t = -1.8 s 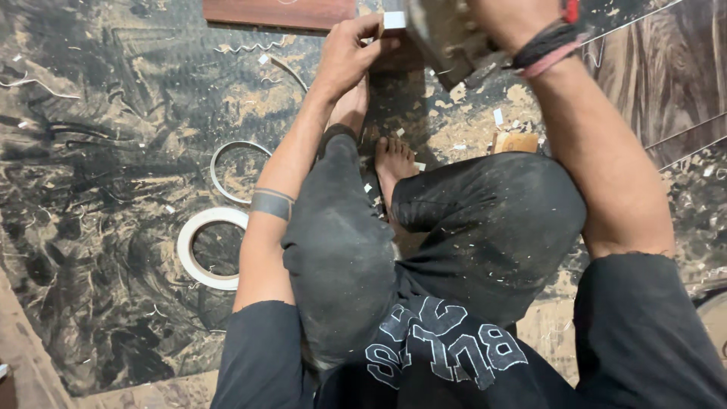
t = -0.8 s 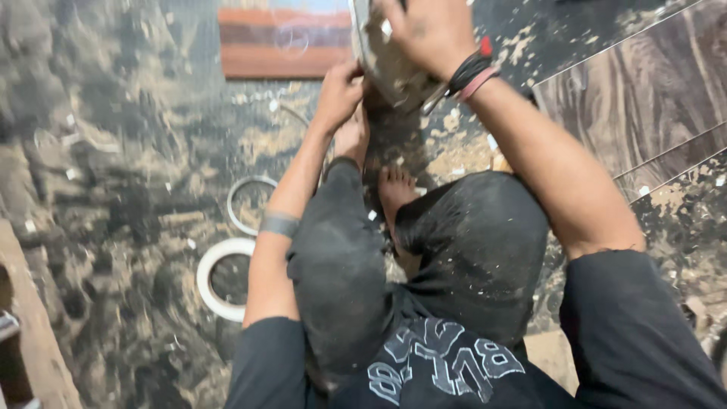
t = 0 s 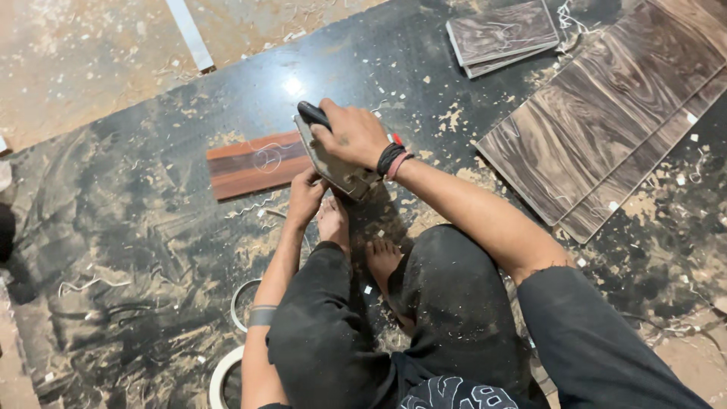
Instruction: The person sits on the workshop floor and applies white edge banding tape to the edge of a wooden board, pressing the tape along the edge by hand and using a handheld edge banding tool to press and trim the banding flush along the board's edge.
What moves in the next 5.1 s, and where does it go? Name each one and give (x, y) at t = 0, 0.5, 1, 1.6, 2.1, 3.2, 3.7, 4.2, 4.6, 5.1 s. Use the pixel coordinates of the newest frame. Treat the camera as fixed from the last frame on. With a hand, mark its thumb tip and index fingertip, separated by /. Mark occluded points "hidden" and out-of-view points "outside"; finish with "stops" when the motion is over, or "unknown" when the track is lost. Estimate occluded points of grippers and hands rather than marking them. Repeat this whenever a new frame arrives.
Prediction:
metal clothes iron with black handle: (335, 153) (337, 154) (343, 153) (426, 136) (496, 227) hidden (497, 225) stops
reddish wood-grain board with white edges: (338, 193) (341, 193) (344, 195) (367, 167) (369, 169) (393, 181) (388, 173) (404, 166) (393, 198) (433, 165)
left hand: (328, 177)/(331, 172) (331, 177)/(334, 173) (334, 177)/(334, 169) (346, 176)/(344, 166) (339, 176)/(333, 164) (358, 191)/(351, 173) (364, 181)/(361, 166) (361, 186)/(357, 177) (363, 219)/(362, 204) (340, 240)/(346, 205)
right hand: (316, 129)/(327, 114) (320, 129)/(331, 113) (324, 130)/(336, 112) (424, 95)/(441, 98) (493, 216)/(501, 203) (285, 192)/(293, 172) (389, 146)/(392, 141) unknown

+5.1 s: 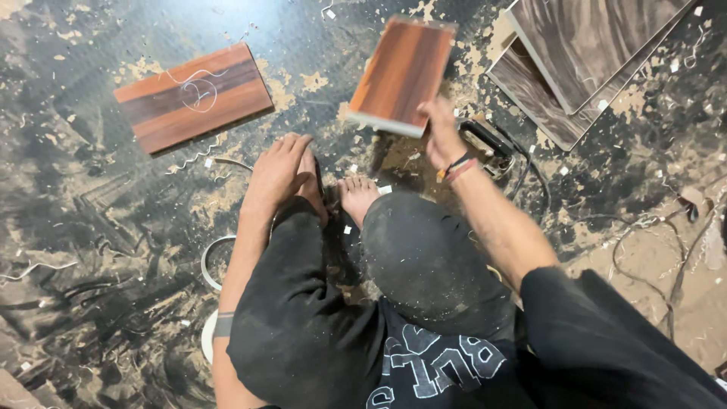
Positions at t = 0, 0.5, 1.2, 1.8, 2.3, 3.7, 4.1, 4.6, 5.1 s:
reddish wood-grain board with chalk mark: (194, 98) (194, 98) (194, 98) (194, 98) (234, 106) (288, 125) (283, 117) (280, 107) (279, 111)
loosely coiled white edge banding strip: (219, 261) (219, 261) (219, 261) (239, 193) (223, 217) (262, 123) (257, 118) (181, 156) (180, 163)
left hand: (307, 179)/(307, 138) (310, 169)/(305, 145) (272, 180)/(254, 191) (239, 158)/(233, 160) (197, 158)/(194, 157) (302, 120)/(291, 98) (293, 108)/(280, 89) (272, 89)/(282, 57) (292, 83)/(289, 76)
right hand: (425, 105)/(426, 100) (440, 3)/outside (310, 132)/(290, 101) (327, 139)/(319, 110) (333, 133)/(331, 96) (339, 99)/(333, 66) (333, 76)/(328, 62) (322, 54)/(318, 43) (367, 60)/(365, 36)

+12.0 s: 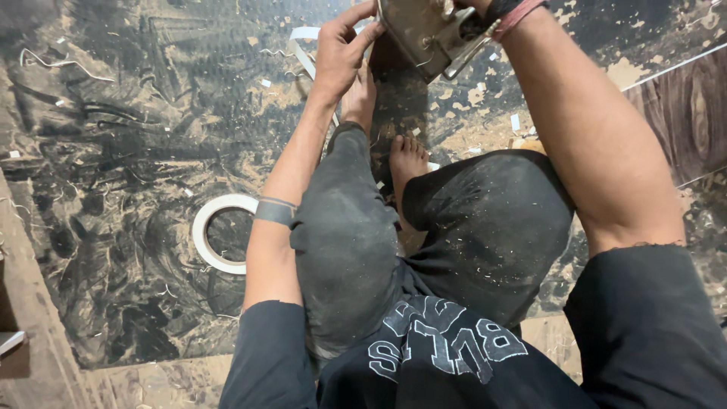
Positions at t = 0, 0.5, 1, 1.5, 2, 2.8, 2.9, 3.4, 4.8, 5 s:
metal clothes iron with black handle: hidden hidden hidden outside (530, 95) (527, 140) stops
reddish wood-grain board with chalk mark: (389, 55) (387, 52) (386, 54) (398, 36) (415, 29) (405, 32) (398, 39) (409, 39) (401, 56) (406, 45)
loosely coiled white edge banding strip: (309, 35) (307, 35) (306, 35) (306, 33) (299, 32) (298, 29) (297, 29) (305, 28) (341, 37) (293, 37)
left hand: (382, 25)/(381, 4) (377, 24)/(375, 2) (372, 27)/(372, 5) (373, 24)/outside (374, 29)/(374, 12) (371, 24)/(364, 14) (369, 24)/(362, 16) (374, 28)/(368, 19) outside outside

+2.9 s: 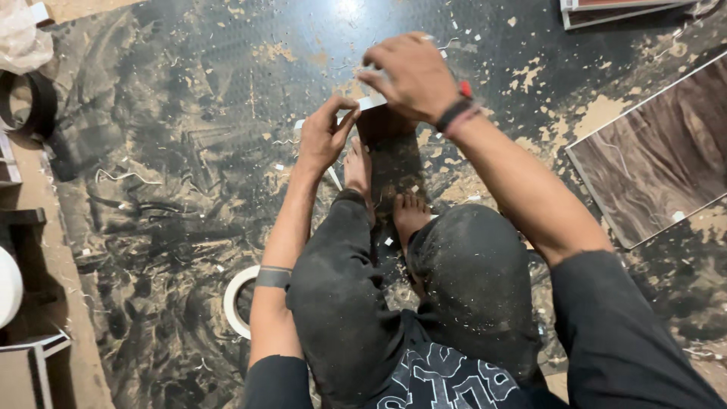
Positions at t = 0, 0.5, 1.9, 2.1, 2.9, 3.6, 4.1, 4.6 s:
reddish wood-grain board with chalk mark: (384, 118) (395, 116) (392, 129) (395, 120) (406, 109) (409, 110) (406, 111) (396, 115)
loosely coiled white edge banding strip: (300, 125) (306, 123) (337, 124) (298, 131) (316, 127) (317, 126) (320, 128) (311, 129)
left hand: (358, 112)/(352, 106) (362, 114)/(356, 108) (487, 55)/(458, 31) (391, 68)/(370, 65) (388, 49)/(380, 67) (389, 51)/(379, 63) (386, 52)/(377, 69) (362, 77)/(363, 73)
right hand: (364, 78)/(374, 66) (397, 52)/(405, 83) (417, 121)/(420, 107) (410, 122)/(426, 104) (458, 76)/(461, 84) (459, 78)/(459, 86) unknown

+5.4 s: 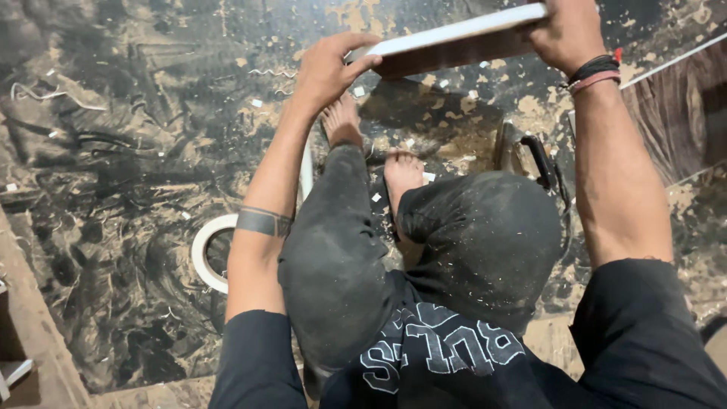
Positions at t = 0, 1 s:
reddish wood-grain board with chalk mark: (454, 45) (410, 78)
loosely coiled white edge banding strip: (363, 55) (365, 70)
left hand: (378, 59)/(376, 40) (359, 77)/(359, 58)
right hand: (523, 33)/(525, 16) (459, 72)/(463, 63)

